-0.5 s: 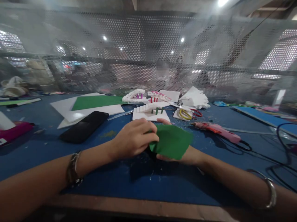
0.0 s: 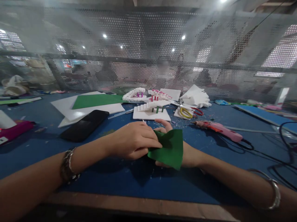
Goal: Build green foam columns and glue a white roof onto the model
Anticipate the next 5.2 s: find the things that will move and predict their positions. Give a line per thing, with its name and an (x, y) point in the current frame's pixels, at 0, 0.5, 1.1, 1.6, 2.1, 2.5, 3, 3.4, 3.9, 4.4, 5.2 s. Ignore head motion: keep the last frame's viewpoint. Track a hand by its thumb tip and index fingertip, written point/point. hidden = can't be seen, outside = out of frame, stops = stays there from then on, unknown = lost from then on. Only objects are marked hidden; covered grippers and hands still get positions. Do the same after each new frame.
green foam strip: (169, 149) (162, 152) (159, 158) (159, 125) (162, 125) (172, 136) (180, 114) (165, 110) (161, 108) (153, 110) (155, 133)
left hand: (149, 147)/(161, 149) (148, 157)/(152, 158) (164, 174)/(164, 159) (160, 127)/(175, 131) unknown
right hand: (154, 167)/(155, 120) (154, 173)/(150, 126) (157, 169)/(149, 130) (165, 154)/(166, 109) (169, 148)/(173, 107) (176, 136)/(180, 102) (199, 111)/(198, 92) (191, 114)/(193, 98) (186, 115)/(191, 103) (174, 131)/(180, 114) (164, 139)/(173, 110)

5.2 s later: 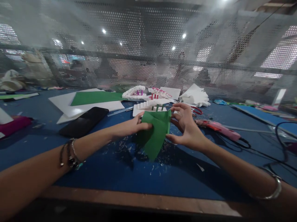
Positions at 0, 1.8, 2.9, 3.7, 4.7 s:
green foam strip: (155, 131) (173, 168) (152, 153) (151, 137) (170, 123)
left hand: (150, 124)/(154, 112) (159, 173)/(177, 131) (157, 143)/(159, 144) (158, 159)/(155, 162) unknown
right hand: (164, 137)/(174, 108) (155, 157)/(148, 127) (158, 163)/(153, 126) (158, 166)/(147, 135) (166, 147)/(176, 114)

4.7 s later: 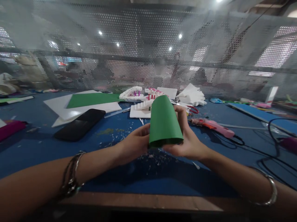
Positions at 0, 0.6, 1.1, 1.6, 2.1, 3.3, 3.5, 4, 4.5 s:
green foam strip: (164, 122) (164, 118) (154, 112) (154, 110) (165, 117) (148, 107) (142, 106) (175, 118) (164, 134)
right hand: (160, 146)/(170, 114) (167, 134)/(184, 99) (170, 126)/(186, 99) (172, 125)/(187, 102) (170, 134)/(178, 111) (172, 129)/(185, 108) (165, 135)/(174, 109) (155, 152)/(153, 121) (154, 167)/(154, 114)

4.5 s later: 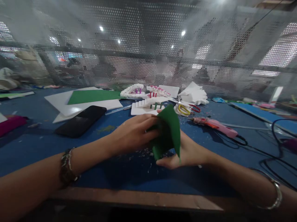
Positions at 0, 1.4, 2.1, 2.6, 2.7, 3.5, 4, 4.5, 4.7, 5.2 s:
green foam strip: (167, 133) (160, 137) (155, 113) (151, 113) (147, 113) (169, 142) (167, 150) (166, 149) (161, 157) (156, 163)
left hand: (158, 139)/(161, 137) (153, 140)/(171, 132) (136, 112)/(150, 113) (136, 111)/(150, 115) (139, 114)/(153, 118) (162, 175)/(169, 147) (162, 157)/(173, 164) (168, 162)/(172, 160) (162, 164)/(161, 167) (162, 164)/(166, 157)
right hand: (156, 165)/(157, 111) (162, 148)/(167, 112) (173, 127)/(184, 105) (166, 138)/(174, 109) (162, 145)/(166, 110) (158, 169)/(152, 117) (157, 185)/(149, 121) (159, 183)/(147, 126) (159, 178)/(148, 124) (157, 176)/(149, 127)

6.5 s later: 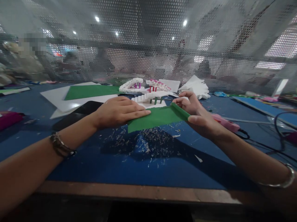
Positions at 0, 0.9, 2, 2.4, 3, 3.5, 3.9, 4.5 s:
green foam strip: (159, 117) (155, 129) (178, 133) (169, 139) (157, 158) (165, 157) (160, 135) (151, 130)
left hand: (137, 114)/(150, 115) (151, 113)/(158, 105) (164, 145)/(168, 142) (162, 151)/(161, 151) (157, 170)/(160, 166) (163, 151)/(160, 145) (162, 125)/(163, 125) (155, 117)/(147, 121)
right hand: (187, 118)/(181, 98) (159, 167)/(150, 121) (156, 161)/(142, 121) (159, 164)/(150, 113) (157, 173)/(144, 124) (164, 165)/(149, 120) (170, 142)/(173, 105) (169, 151)/(176, 109)

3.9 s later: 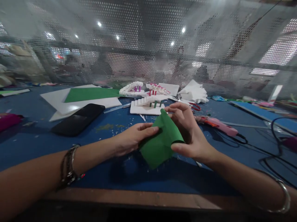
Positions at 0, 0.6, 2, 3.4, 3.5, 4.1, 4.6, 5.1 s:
green foam strip: (161, 139) (151, 134) (153, 161) (149, 135) (148, 135) (159, 151) (154, 174) (158, 159)
left hand: (162, 129)/(163, 129) (155, 121)/(147, 124) (163, 189)/(152, 168) (155, 122)/(153, 122) (155, 121)/(154, 122) (156, 175)/(161, 160) (145, 194)/(162, 169) (156, 146)/(168, 143)
right hand: (170, 147)/(173, 110) (169, 156)/(176, 114) (155, 175)/(149, 126) (161, 162)/(165, 125) (160, 162)/(163, 124) (157, 173)/(152, 120) (163, 187)/(152, 133) (170, 177)/(157, 128)

